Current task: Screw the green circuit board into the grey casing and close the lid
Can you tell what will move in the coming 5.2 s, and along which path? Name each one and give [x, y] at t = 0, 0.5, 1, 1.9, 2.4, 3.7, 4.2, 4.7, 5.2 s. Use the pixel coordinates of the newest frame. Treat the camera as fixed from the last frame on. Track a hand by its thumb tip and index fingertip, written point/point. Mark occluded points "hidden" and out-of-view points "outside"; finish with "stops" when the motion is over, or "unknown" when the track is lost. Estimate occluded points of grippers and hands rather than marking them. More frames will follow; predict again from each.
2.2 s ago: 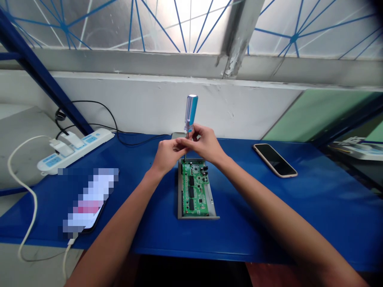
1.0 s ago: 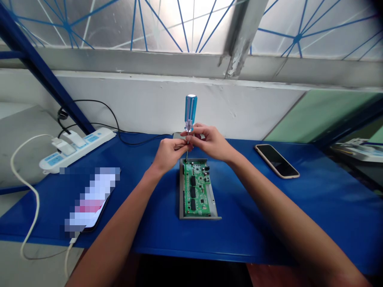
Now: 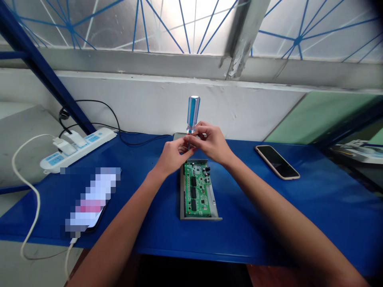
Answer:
blue-handled screwdriver: [192, 123] [192, 122] [193, 122] [191, 123] [192, 124] [239, 196] [240, 199] stops
grey casing with green circuit board: [199, 191] [199, 191] [199, 191] [199, 191] [199, 191] [199, 189] [196, 187] [198, 165] [198, 164]
grey casing lid: [180, 136] [180, 136] [180, 136] [180, 136] [180, 136] [180, 136] [187, 139] [228, 95] [219, 152]
left hand: [197, 148]/[195, 149] [194, 147]/[197, 148] [196, 147]/[199, 148] [194, 147]/[195, 150] [194, 151]/[192, 150] [187, 169]/[183, 170] [187, 164]/[183, 166] [186, 150]/[184, 142] [188, 146]/[186, 139]
right hand: [186, 137]/[193, 142] [186, 133]/[186, 132] [185, 132]/[185, 132] [182, 132]/[196, 135] [182, 131]/[196, 134] [250, 201]/[226, 190] [194, 147]/[193, 144] [238, 104]/[236, 107] [226, 146]/[218, 151]

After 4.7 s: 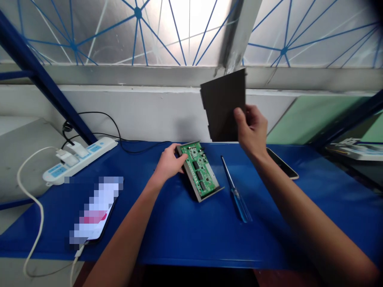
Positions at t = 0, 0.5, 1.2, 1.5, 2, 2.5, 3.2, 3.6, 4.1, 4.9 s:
blue-handled screwdriver: [237, 198] [237, 198] [237, 198] [237, 198] [237, 198] [237, 198] [237, 198] [237, 198] [237, 198] [331, 139]
grey casing with green circuit board: [199, 171] [200, 169] [196, 173] [196, 173] [196, 173] [196, 173] [188, 163] [193, 162] [202, 161] [202, 161]
grey casing lid: [224, 106] [220, 158] [215, 165] [214, 165] [212, 167] [210, 168] hidden hidden hidden hidden
left hand: [186, 156]/[185, 148] [188, 152]/[186, 145] [190, 152]/[188, 145] [191, 151]/[188, 145] [193, 151]/[189, 144] [195, 151]/[191, 142] [155, 131]/[165, 139] [183, 149]/[183, 150] [160, 156]/[158, 155] [185, 156]/[181, 156]
right hand: [234, 112]/[232, 114] [226, 151]/[217, 156] [220, 155]/[212, 157] [220, 156]/[211, 157] [218, 156]/[209, 159] [213, 163]/[207, 162] [198, 170]/[185, 163] [198, 171]/[186, 166] [232, 176]/[217, 173] [295, 136]/[306, 129]

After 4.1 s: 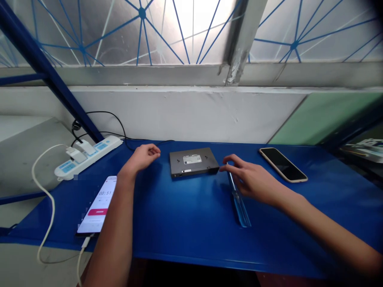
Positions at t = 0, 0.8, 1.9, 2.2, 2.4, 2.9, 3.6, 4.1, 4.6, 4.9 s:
blue-handled screwdriver: [238, 203] [332, 139] [264, 118] [264, 118] [269, 117] [265, 118] [254, 117] [234, 118] [229, 124] [227, 124]
left hand: [163, 155]/[161, 154] [187, 155]/[184, 155] [201, 161]/[198, 158] [202, 161]/[198, 159] [201, 160]/[198, 159] [202, 161]/[200, 160] [207, 166]/[205, 165] [211, 162]/[214, 162] [210, 163]/[212, 163] [215, 161]/[217, 159]
right hand: [235, 177]/[220, 173] [300, 135]/[312, 128] [254, 112]/[254, 117] [254, 111]/[254, 117] [256, 109]/[257, 116] [253, 111]/[253, 117] [235, 118]/[240, 121] [220, 126]/[233, 128] [216, 132]/[225, 133] [215, 133]/[222, 135]

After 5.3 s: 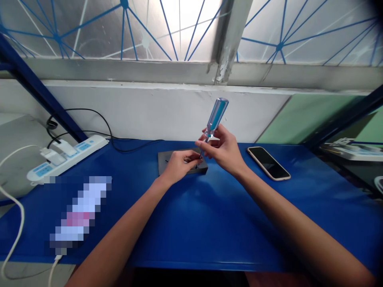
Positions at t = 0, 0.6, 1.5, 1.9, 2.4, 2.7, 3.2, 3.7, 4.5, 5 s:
blue-handled screwdriver: [213, 124] [204, 124] [202, 124] [203, 123] stops
right hand: [196, 143]/[205, 136] [196, 146]/[198, 148] [197, 147]/[197, 147] [195, 146]/[200, 144] [196, 146]/[197, 146] [198, 146]/[194, 142] [195, 145]/[204, 148] [199, 146]/[201, 147] [199, 144]/[198, 145] [195, 144]/[207, 148]

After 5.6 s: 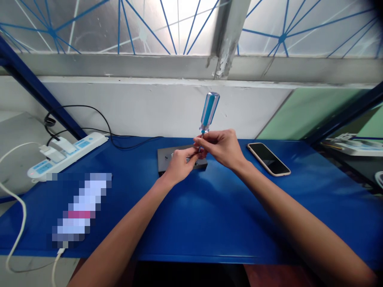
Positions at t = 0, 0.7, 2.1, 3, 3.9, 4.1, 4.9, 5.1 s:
blue-handled screwdriver: [207, 120] [207, 119] [211, 153] [197, 115] [181, 118] [179, 119] [184, 118] [183, 119]
grey casing with green circuit board: [183, 159] [183, 159] [175, 174] [171, 183] stops
left hand: [201, 154]/[205, 155] [202, 153]/[206, 154] [185, 159]/[189, 149] [184, 150]/[187, 146] [187, 153]/[183, 151] stops
right hand: [195, 139]/[197, 146] [196, 131]/[205, 133] [200, 143]/[205, 147] [185, 118]/[191, 113] [171, 127]/[187, 128] [171, 127]/[178, 130] [177, 139]/[185, 138] [178, 139]/[184, 141]

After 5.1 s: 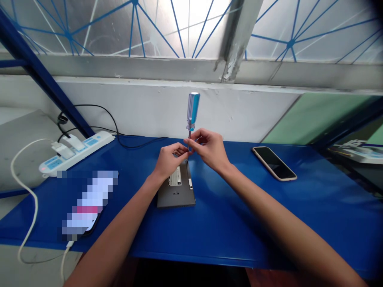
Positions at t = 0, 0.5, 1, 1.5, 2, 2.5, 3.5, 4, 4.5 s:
right hand: [186, 140]/[191, 143] [183, 142]/[188, 139] [187, 141]/[187, 144] [185, 139]/[192, 143] [184, 143]/[183, 137] [185, 141]/[188, 144] [186, 141]/[184, 141] [184, 141]/[189, 140] [185, 138]/[183, 141]

